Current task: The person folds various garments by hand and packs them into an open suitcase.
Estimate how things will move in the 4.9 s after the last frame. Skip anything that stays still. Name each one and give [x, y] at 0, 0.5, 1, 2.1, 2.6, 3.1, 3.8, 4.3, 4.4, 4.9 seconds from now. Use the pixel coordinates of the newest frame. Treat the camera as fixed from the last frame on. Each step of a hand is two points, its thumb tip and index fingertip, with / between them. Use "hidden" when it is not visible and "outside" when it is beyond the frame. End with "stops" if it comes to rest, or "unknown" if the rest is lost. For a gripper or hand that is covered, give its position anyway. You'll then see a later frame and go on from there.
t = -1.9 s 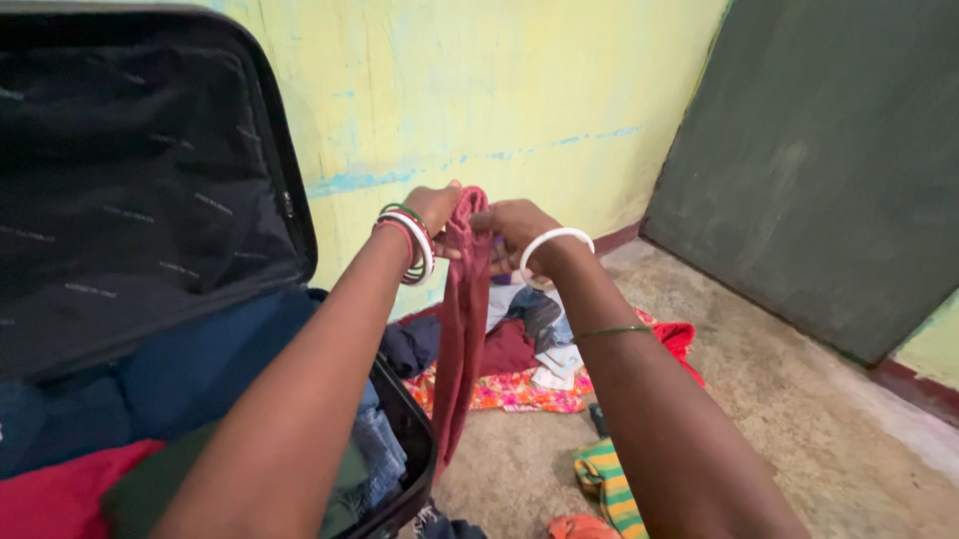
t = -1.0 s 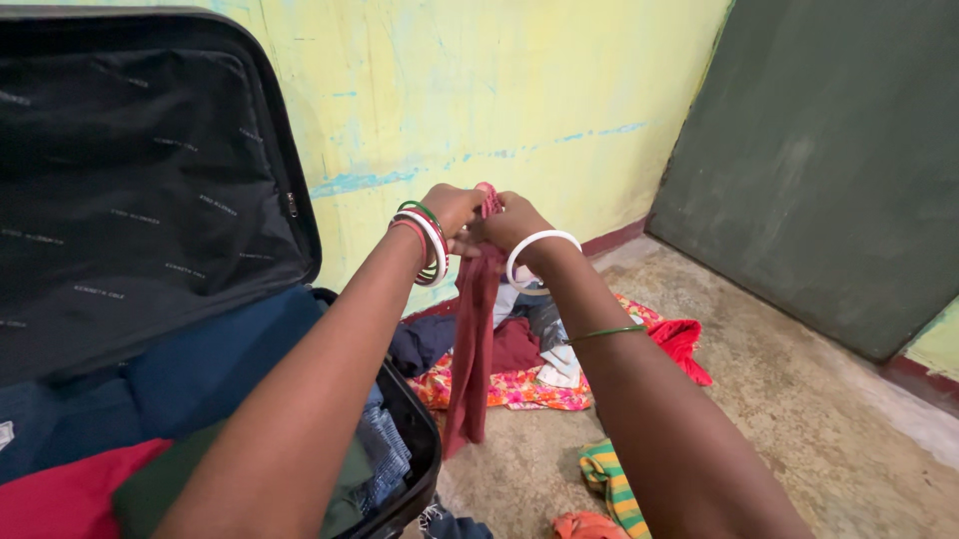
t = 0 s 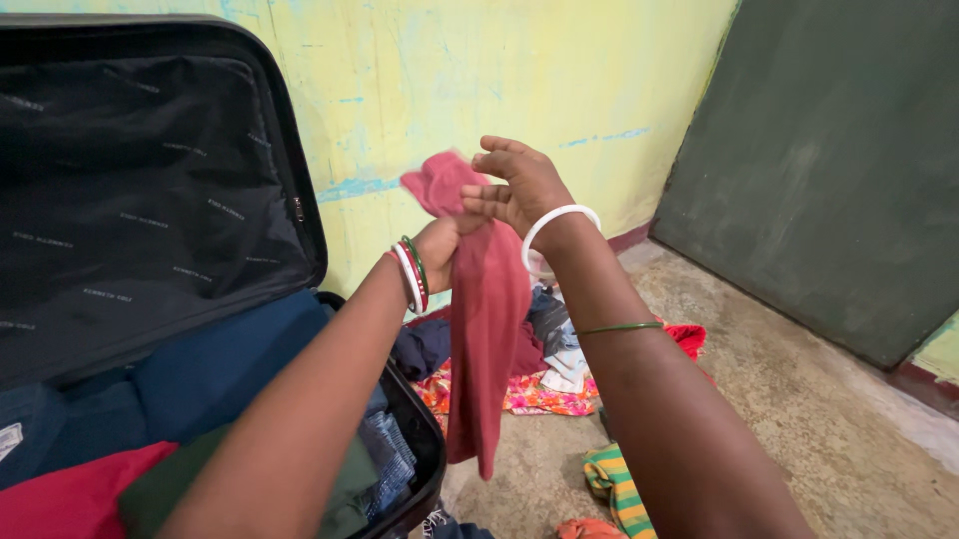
dusty pink leggings: [482, 299] [473, 290] [474, 281] [473, 285] [466, 284] [486, 287] [459, 272] [471, 289] [466, 289] [472, 300]
left hand: [485, 215]/[497, 224] [430, 167]/[480, 186] [393, 148]/[468, 179] [448, 170]/[466, 194] [416, 151]/[448, 180] [442, 192]/[446, 208] [442, 184]/[446, 178] [452, 222]/[441, 223] [450, 219]/[438, 220] [453, 226]/[446, 212]
right hand: [486, 160]/[483, 143] [486, 222]/[501, 198] [481, 216]/[488, 235] [517, 192]/[506, 195] [491, 199]/[480, 205] [511, 209]/[513, 218] [502, 205]/[507, 202] [507, 220]/[506, 208] [506, 223]/[505, 212] [509, 214]/[507, 216]

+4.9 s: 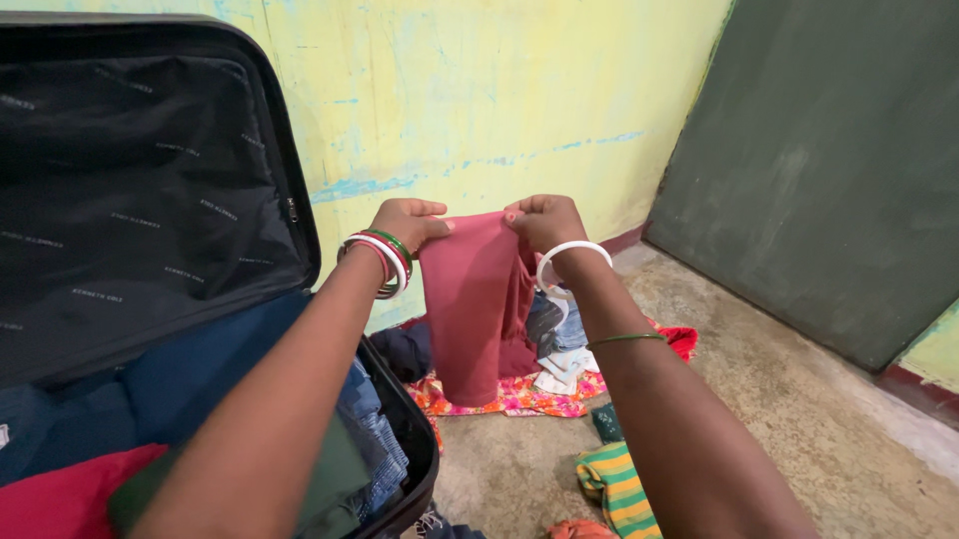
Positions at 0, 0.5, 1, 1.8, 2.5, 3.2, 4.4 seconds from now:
dusty pink leggings: [470, 299] [485, 302] [481, 300] [461, 259] [425, 258] [350, 256] [255, 259]
left hand: [452, 227]/[445, 212] [458, 242]/[442, 232] [460, 235]/[443, 249] [503, 187]/[499, 205] [429, 292]/[426, 222] [324, 212]/[359, 235] [202, 203]/[245, 201]
right hand: [508, 214]/[506, 217] [510, 194]/[509, 192] [505, 210]/[504, 191] [446, 281]/[442, 285] [452, 174]/[422, 195] [319, 199]/[297, 225] [299, 214]/[283, 217]

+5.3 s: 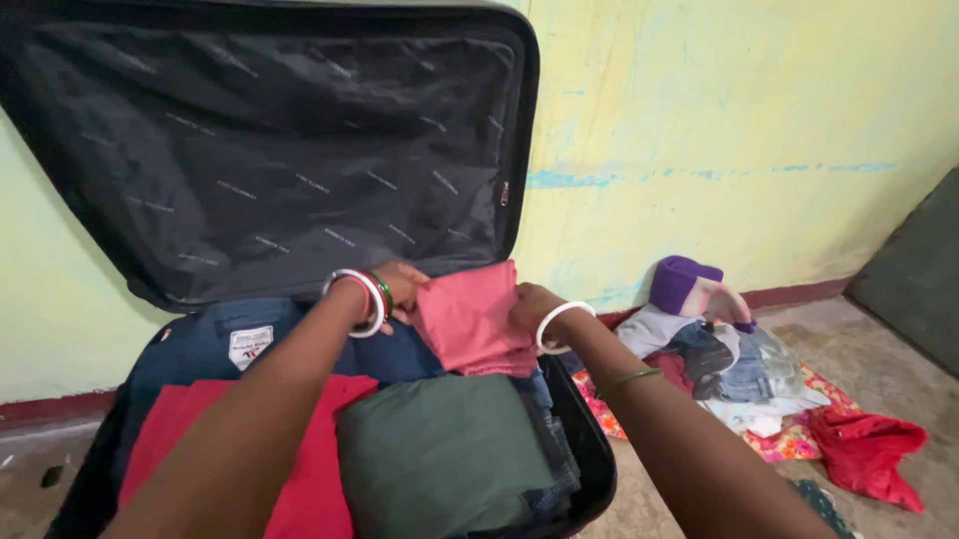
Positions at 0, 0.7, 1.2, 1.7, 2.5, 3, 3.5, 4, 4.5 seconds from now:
dusty pink leggings: [472, 317] [461, 330] [457, 341] [458, 334] [463, 332] [448, 331] stops
left hand: [425, 266]/[438, 267] [484, 312]/[475, 280] [487, 311]/[472, 287] [484, 309]/[468, 282] [483, 306]/[470, 282] [555, 306]/[546, 285] [601, 317]/[592, 313] [592, 334]/[579, 327] [582, 343]/[569, 336]
right hand: [514, 314]/[511, 301] [482, 299]/[483, 285] [480, 296]/[483, 286] [478, 293]/[484, 283] [479, 314]/[483, 307] [556, 292]/[558, 281] [606, 314]/[603, 306] [588, 336]/[585, 333] [540, 342]/[540, 344]

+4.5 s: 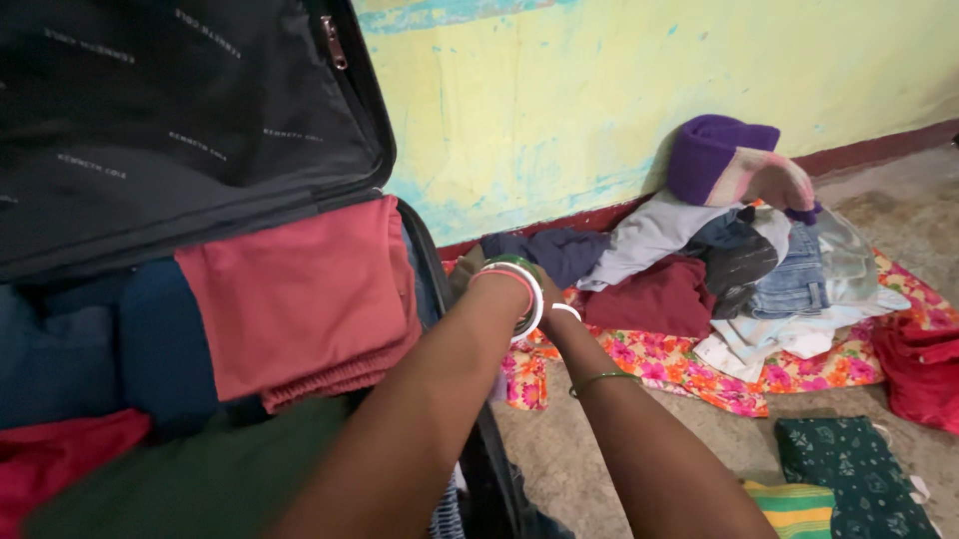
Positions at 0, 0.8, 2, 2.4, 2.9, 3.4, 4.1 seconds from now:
maroon trousers: [653, 299] [653, 299] [654, 316] [681, 323] [717, 309] [593, 248] [599, 307]
left hand: [544, 282]/[530, 268] [583, 301]/[569, 287] [654, 350]/[631, 334] [675, 297]/[658, 280] [706, 393]/[756, 181] [561, 123]/[569, 123] [634, 119]/[640, 157]
right hand: [501, 272]/[505, 271] [553, 295]/[561, 278] [651, 362]/[675, 345] [689, 278]/[696, 288] [772, 174]/[772, 171] [717, 61]/[696, 69] [815, 189]/[830, 186]

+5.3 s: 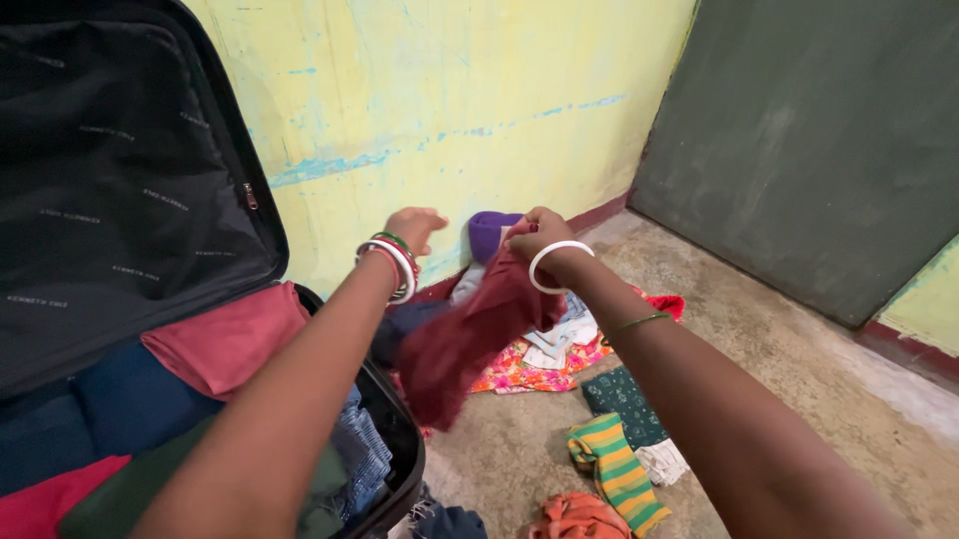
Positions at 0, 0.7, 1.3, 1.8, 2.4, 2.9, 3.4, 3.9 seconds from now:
maroon trousers: [472, 329] [495, 339] [455, 345] [465, 329] [462, 342] [449, 354] [448, 349] [465, 343]
left hand: [444, 216]/[440, 215] [487, 266]/[493, 265] [447, 213]/[452, 228] [444, 210]/[439, 234] [469, 219]/[458, 242] [476, 225]/[477, 236] [460, 215]/[473, 226] [485, 229]/[450, 219]
right hand: [510, 243]/[516, 233] [507, 223]/[509, 231] [471, 253]/[468, 236] [497, 250]/[491, 242] [490, 210]/[493, 227] [473, 205]/[474, 231] [473, 236]/[477, 232] [500, 229]/[491, 231]

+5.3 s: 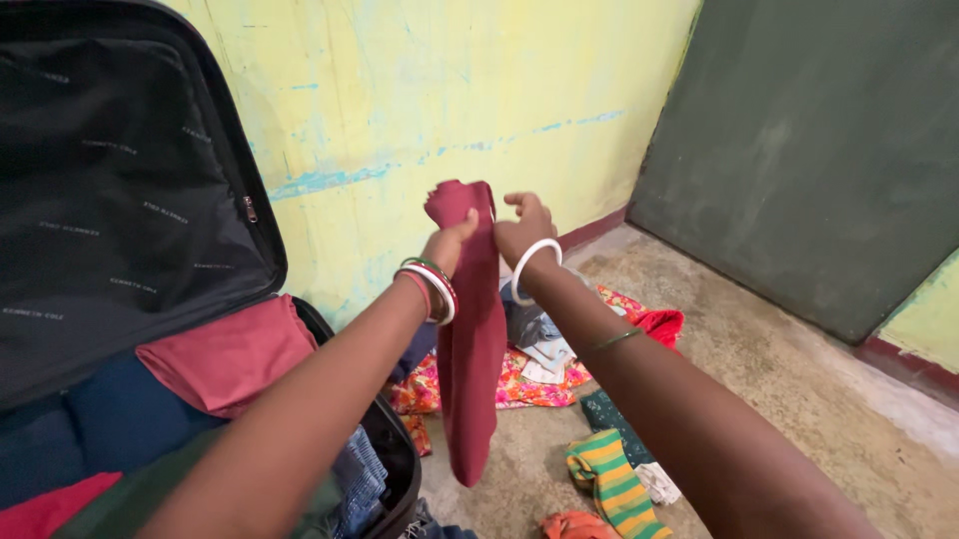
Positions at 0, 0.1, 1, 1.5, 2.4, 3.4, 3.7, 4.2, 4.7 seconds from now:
maroon trousers: [472, 326] [473, 318] [476, 300] [497, 296] [499, 278] [470, 287] [464, 285] [448, 275] [454, 272]
left hand: [471, 211]/[491, 241] [464, 196]/[484, 225] [481, 245]/[483, 242] [512, 326]/[480, 236] [493, 276]/[481, 245] [435, 237]/[449, 247] [428, 228]/[447, 238] [401, 216]/[428, 223] [402, 214]/[439, 217]
right hand: [507, 227]/[513, 201] [497, 255]/[500, 226] [482, 266]/[490, 259] [496, 231]/[490, 238] [504, 223]/[487, 231] [470, 281]/[464, 294] [461, 289]/[457, 299] [479, 241]/[472, 253] [467, 236]/[457, 229]

